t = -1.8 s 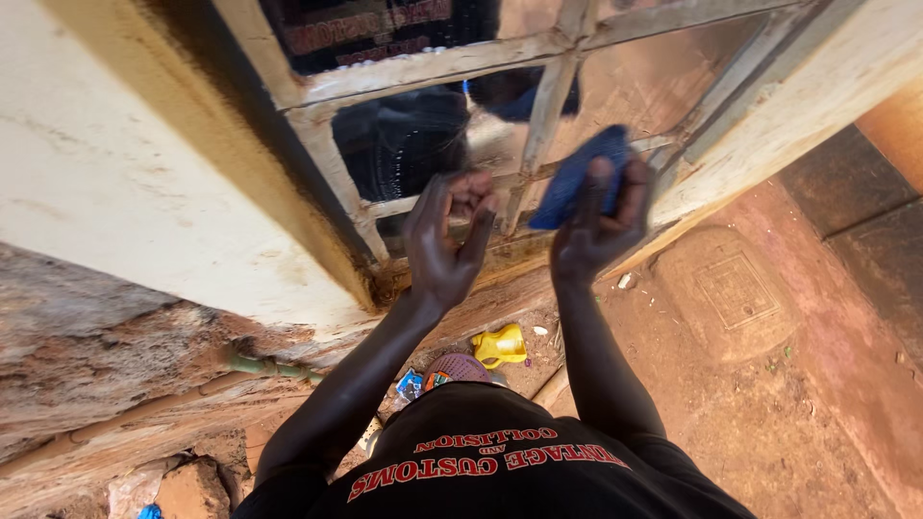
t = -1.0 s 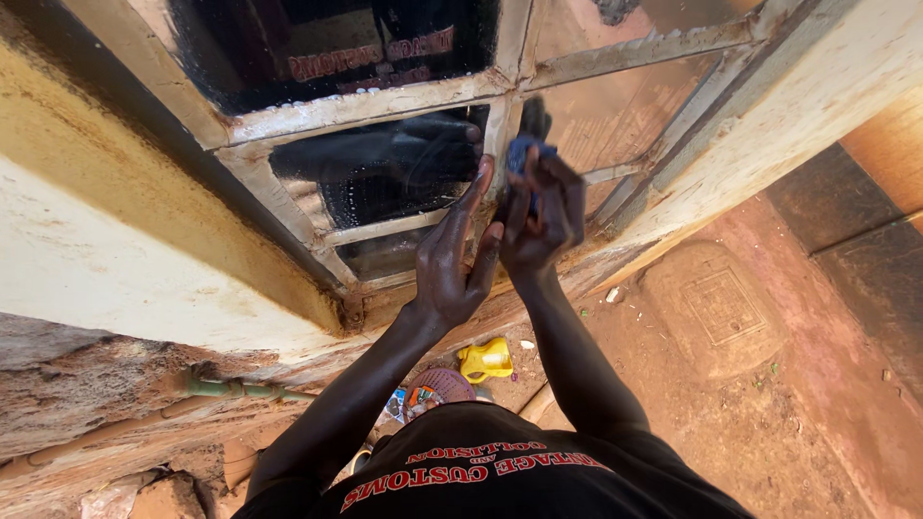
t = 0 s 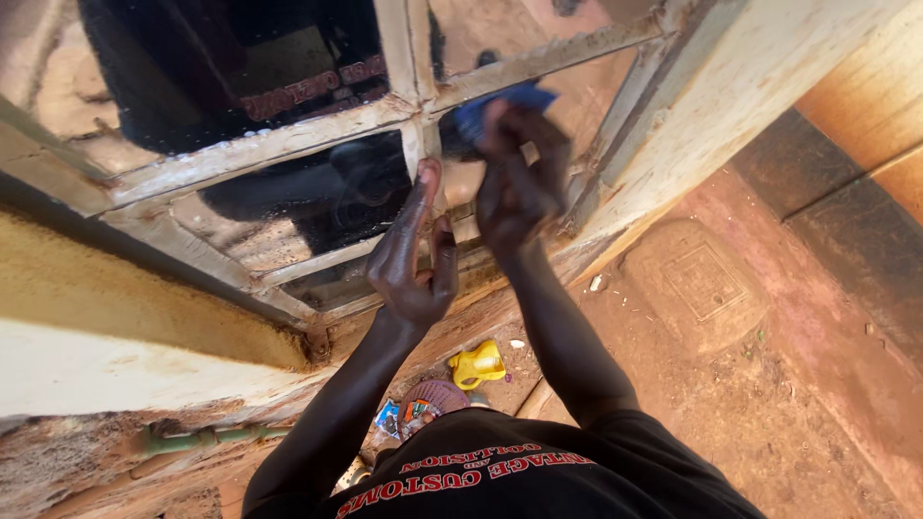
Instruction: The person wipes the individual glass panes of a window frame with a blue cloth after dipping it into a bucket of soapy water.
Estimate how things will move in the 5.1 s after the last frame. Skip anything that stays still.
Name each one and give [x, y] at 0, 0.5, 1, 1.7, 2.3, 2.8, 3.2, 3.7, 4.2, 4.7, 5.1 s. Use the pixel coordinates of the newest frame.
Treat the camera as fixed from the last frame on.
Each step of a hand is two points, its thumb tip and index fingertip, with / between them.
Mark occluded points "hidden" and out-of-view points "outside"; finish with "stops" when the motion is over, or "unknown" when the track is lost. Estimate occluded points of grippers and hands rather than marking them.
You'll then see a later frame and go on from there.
blue cloth: [502, 110] [606, 69] [584, 153] [499, 186] [532, 163] [604, 114] [603, 104] [571, 114] [459, 31] outside outside
left hand: [431, 221]/[426, 171] [446, 226]/[435, 181] [445, 245]/[434, 208] [435, 249]/[426, 235] [462, 232]/[446, 214] [460, 231]/[446, 220] [460, 234]/[447, 217] [465, 229]/[447, 213] [431, 168]/[423, 136] [433, 132]/[427, 106] [428, 136]/[429, 119]
right hand: [479, 136]/[479, 127] [596, 96]/[608, 65] [583, 151]/[599, 141] [492, 203]/[486, 196] [519, 161]/[537, 140] [614, 83]/[638, 70] [626, 78]/[645, 65] [575, 94]/[577, 99] [506, 58]/[518, 16] [463, 8]/outside outside

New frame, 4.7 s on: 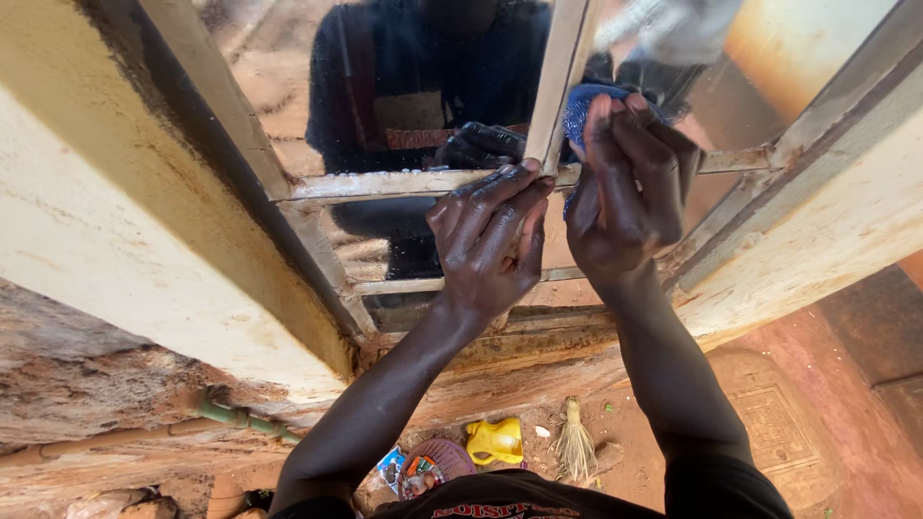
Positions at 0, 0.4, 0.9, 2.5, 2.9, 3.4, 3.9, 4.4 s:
blue cloth: [594, 110] [645, 31] [738, 74] [809, 55] [802, 101] [659, 161] [628, 169] [580, 200]
left hand: [545, 203]/[548, 182] [539, 205]/[545, 192] [540, 208]/[548, 202] [539, 220]/[545, 211] [540, 221]/[546, 213] [545, 224]/[550, 215] [542, 226]/[546, 214] [530, 236]/[536, 222]
right hand: [602, 118]/[596, 95] [708, 24]/outside [803, 52]/[792, 22] outside [867, 39]/[860, 49] [656, 197]/[636, 160] [630, 182]/[635, 164] [584, 211]/[578, 184]

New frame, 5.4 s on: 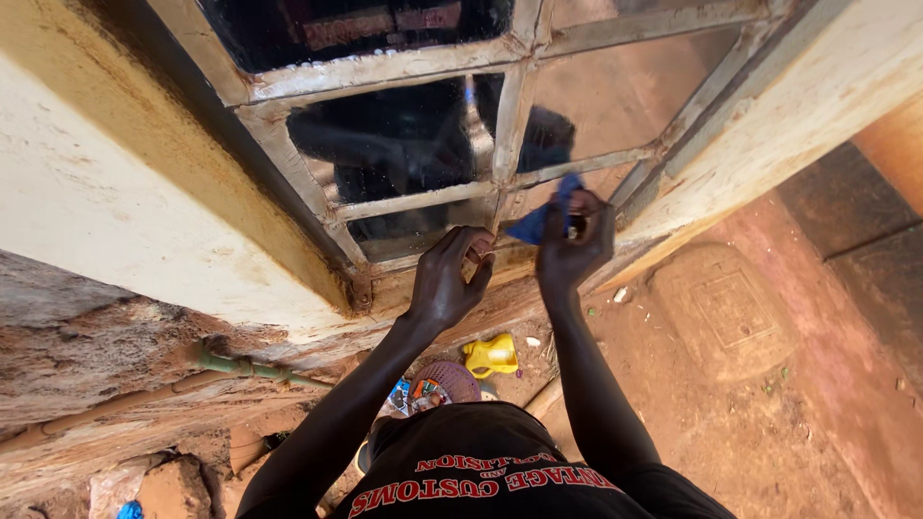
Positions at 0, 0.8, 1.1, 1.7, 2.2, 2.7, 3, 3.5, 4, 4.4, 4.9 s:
blue cloth: [548, 213] [541, 207] [577, 197] [590, 208] [591, 197] [567, 217] [512, 239] [562, 202] [589, 191] [602, 194] [571, 238]
left hand: [488, 261]/[486, 239] [497, 248]/[491, 228] [495, 247]/[491, 228] [515, 252]/[510, 230] [513, 248]/[511, 230] [506, 241]/[502, 228] [506, 244]/[502, 228] [485, 258]/[481, 236] [489, 251]/[484, 213] stops
right hand: [559, 199]/[566, 200] [557, 196]/[554, 200] [598, 185]/[595, 192] [609, 187]/[625, 191] [619, 170]/[622, 177] [584, 211]/[591, 213] [525, 238]/[527, 239] [574, 193]/[578, 186] [597, 186]/[595, 183] [617, 176]/[627, 175] [582, 224]/[582, 233]

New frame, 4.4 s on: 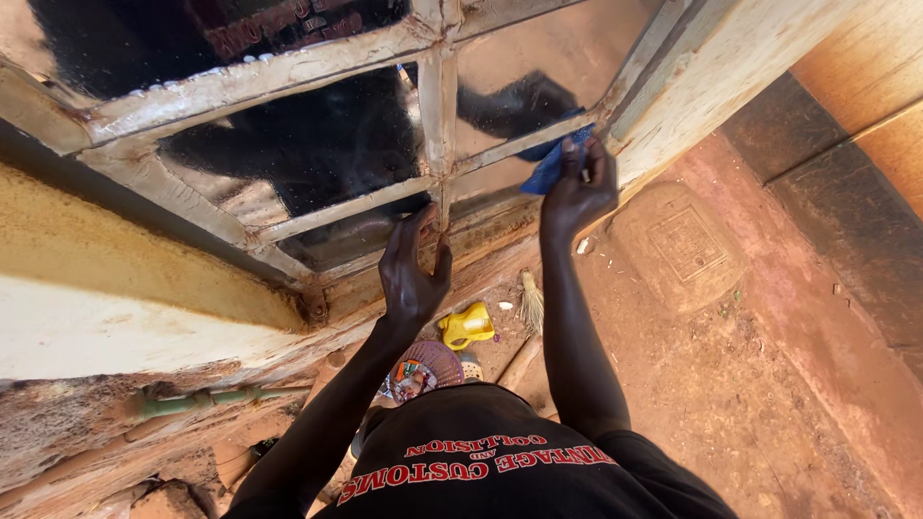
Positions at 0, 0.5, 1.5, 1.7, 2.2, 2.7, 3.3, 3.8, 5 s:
blue cloth: [552, 163] [527, 208] [484, 226] [527, 204] [498, 223] [450, 248] [449, 272] [457, 275] [540, 198]
left hand: [444, 239]/[432, 205] [447, 242]/[435, 208] [445, 256]/[426, 207] [446, 260]/[426, 210] [438, 260]/[428, 211] [414, 271]/[407, 229] [440, 265]/[428, 255] [442, 293]/[448, 278] [450, 279]/[447, 261]
right hand: [565, 141]/[575, 139] [537, 192]/[537, 201] [512, 202]/[510, 211] [546, 189]/[546, 200] [514, 202]/[517, 217] [474, 222]/[477, 232] [468, 262]/[460, 257] [472, 269]/[459, 261] [545, 193]/[558, 186]

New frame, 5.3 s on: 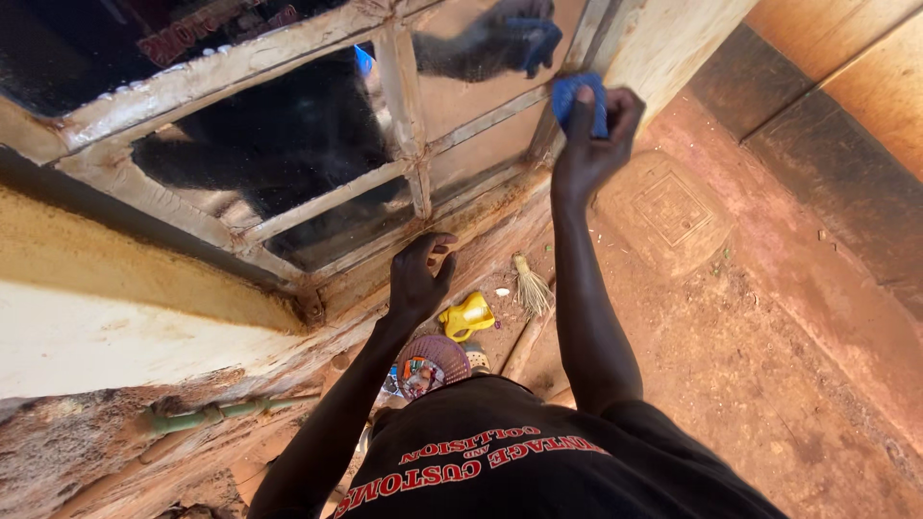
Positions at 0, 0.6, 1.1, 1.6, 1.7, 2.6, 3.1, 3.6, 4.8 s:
blue cloth: [578, 104] [496, 187] [531, 155] [536, 63] [475, 95] [459, 80] [539, 22] outside [445, 35]
left hand: [453, 256]/[452, 237] [486, 228]/[465, 197] [457, 203]/[449, 189] [408, 153]/[398, 125] [407, 139]/[395, 114] [400, 128]/[386, 107] [403, 134]/[388, 108] stops
right hand: [577, 99]/[586, 104] [511, 180]/[515, 160] [541, 165]/[547, 160] [509, 88]/[519, 70] [467, 123]/[474, 98] [463, 88]/[471, 70] [527, 32]/[529, 24] [524, 20]/[533, 4] [429, 81]/[433, 52]

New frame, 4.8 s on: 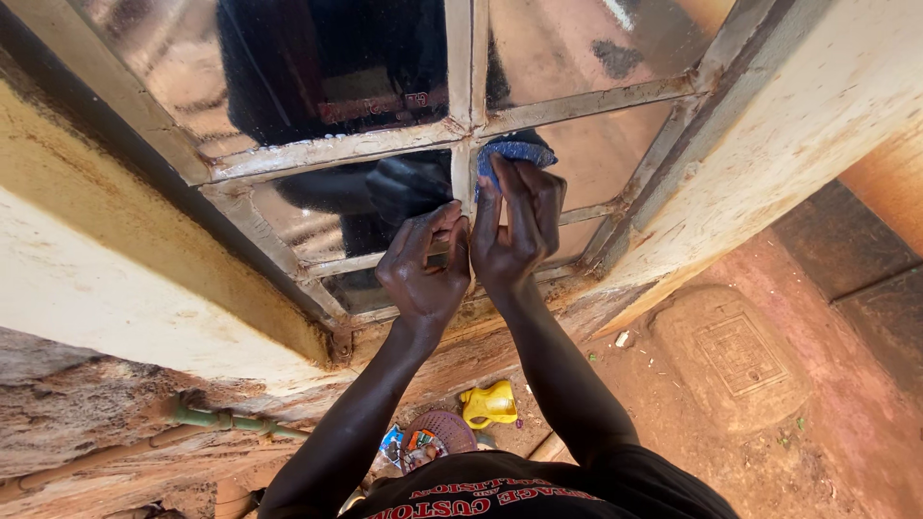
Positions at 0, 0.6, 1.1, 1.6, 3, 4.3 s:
blue cloth: [512, 156] [505, 218] [571, 158] [640, 159] outside outside
left hand: [459, 223]/[452, 203] [460, 223]/[454, 201] [461, 223]/[454, 202] [463, 219]/[453, 201] [491, 127]/[481, 96] [493, 124]/[474, 126]
right hand: [491, 187]/[499, 166] [492, 227]/[497, 210] [558, 168]/[571, 150] [638, 160]/[655, 149] outside outside

